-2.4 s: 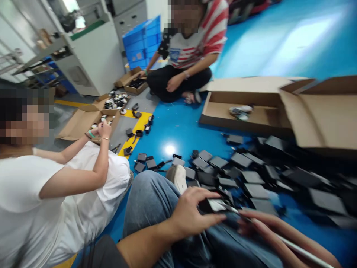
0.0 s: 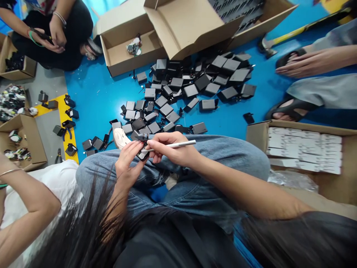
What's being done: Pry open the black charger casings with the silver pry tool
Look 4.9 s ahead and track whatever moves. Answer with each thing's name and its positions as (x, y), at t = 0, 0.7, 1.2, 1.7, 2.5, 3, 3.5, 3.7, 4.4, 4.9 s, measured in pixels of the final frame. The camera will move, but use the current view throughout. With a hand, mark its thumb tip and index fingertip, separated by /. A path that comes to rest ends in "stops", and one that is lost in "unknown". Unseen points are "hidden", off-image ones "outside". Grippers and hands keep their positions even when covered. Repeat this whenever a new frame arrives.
silver pry tool: (173, 145) (172, 163) (173, 163) (176, 160) (212, 132) (198, 131) (183, 155) (180, 156) (175, 155) (175, 155)
black charger casing: (143, 151) (144, 148) (144, 149) (145, 151) (139, 147) (137, 149) (135, 153) stops
left hand: (146, 155)/(144, 143) (144, 153)/(143, 143) (144, 154)/(144, 143) (147, 156)/(146, 144) (144, 154)/(140, 140) (143, 155)/(135, 142) (142, 159)/(136, 146) stops
right hand: (146, 144)/(151, 152) (146, 154)/(155, 165) (148, 155)/(156, 166) (148, 151)/(156, 164) (169, 127)/(166, 141) (165, 130)/(167, 137) (158, 154)/(162, 157) (157, 156)/(159, 157) (155, 155)/(156, 155) (154, 155)/(155, 156)

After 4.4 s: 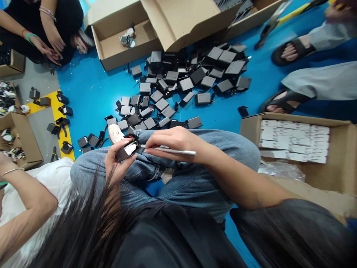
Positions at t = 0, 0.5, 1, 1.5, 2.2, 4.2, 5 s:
silver pry tool: (167, 150) (167, 150) (168, 151) (171, 143) (163, 132) (157, 124) (175, 93)
black charger casing: (127, 150) (127, 151) (128, 152) (120, 147) (80, 123) hidden (70, 109)
black charger casing: hidden hidden hidden hidden hidden (116, 92) (132, 86)
left hand: (136, 156)/(127, 143) (135, 156)/(126, 143) (135, 158)/(128, 145) (131, 149)/(124, 139) (82, 122)/(75, 115) (120, 88)/(114, 84) (133, 77)/(120, 81)
right hand: (147, 150)/(149, 151) (147, 151)/(148, 151) (147, 151)/(149, 152) (151, 143)/(157, 147) (147, 132)/(150, 135) (142, 120)/(143, 116) (152, 105)/(158, 80)

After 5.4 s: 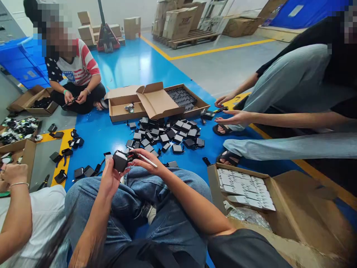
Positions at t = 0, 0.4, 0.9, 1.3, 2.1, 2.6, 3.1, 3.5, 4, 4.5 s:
silver pry tool: (144, 158) (146, 161) (152, 176) (152, 178) (151, 178) (148, 172) (146, 170) (149, 172) (146, 168) (147, 165)
black charger casing: (121, 161) (122, 175) (123, 178) (125, 179) (128, 180) (126, 178) stops
left hand: (111, 157)/(118, 156) (126, 180)/(119, 171) (127, 185)/(120, 174) (130, 187)/(123, 174) (132, 188)/(126, 174) (131, 187)/(124, 175) (133, 184)/(126, 173) (134, 184)/(128, 175) (129, 182)/(125, 173) (129, 179)/(122, 173)
right hand: (133, 161)/(130, 152) (136, 167)/(132, 158) (139, 176)/(135, 173) (137, 179)/(134, 176) (135, 180)/(134, 178) (135, 168)/(132, 175) (137, 165)/(133, 172) (136, 168)/(134, 178) (136, 170)/(132, 171) (133, 166)/(133, 168)

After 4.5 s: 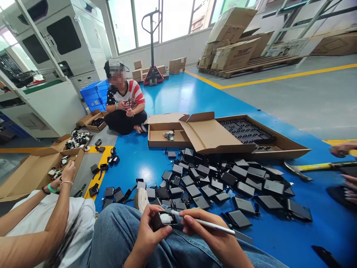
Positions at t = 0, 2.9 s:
silver pry tool: (204, 223) (238, 207)
right hand: (183, 216)/(178, 217) (218, 197)/(202, 191)

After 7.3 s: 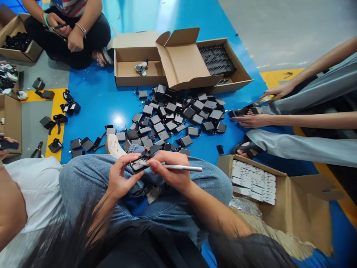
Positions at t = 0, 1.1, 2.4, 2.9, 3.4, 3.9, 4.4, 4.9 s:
silver pry tool: (173, 167) (172, 165) hidden hidden (180, 151) (183, 153) (169, 169) (171, 161)
black charger casing: (139, 164) (139, 166) hidden hidden hidden (132, 157) stops

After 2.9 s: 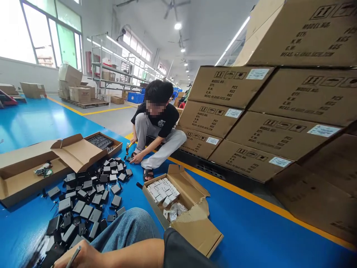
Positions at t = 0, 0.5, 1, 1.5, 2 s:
silver pry tool: hidden (85, 239) (89, 239) outside (84, 257)

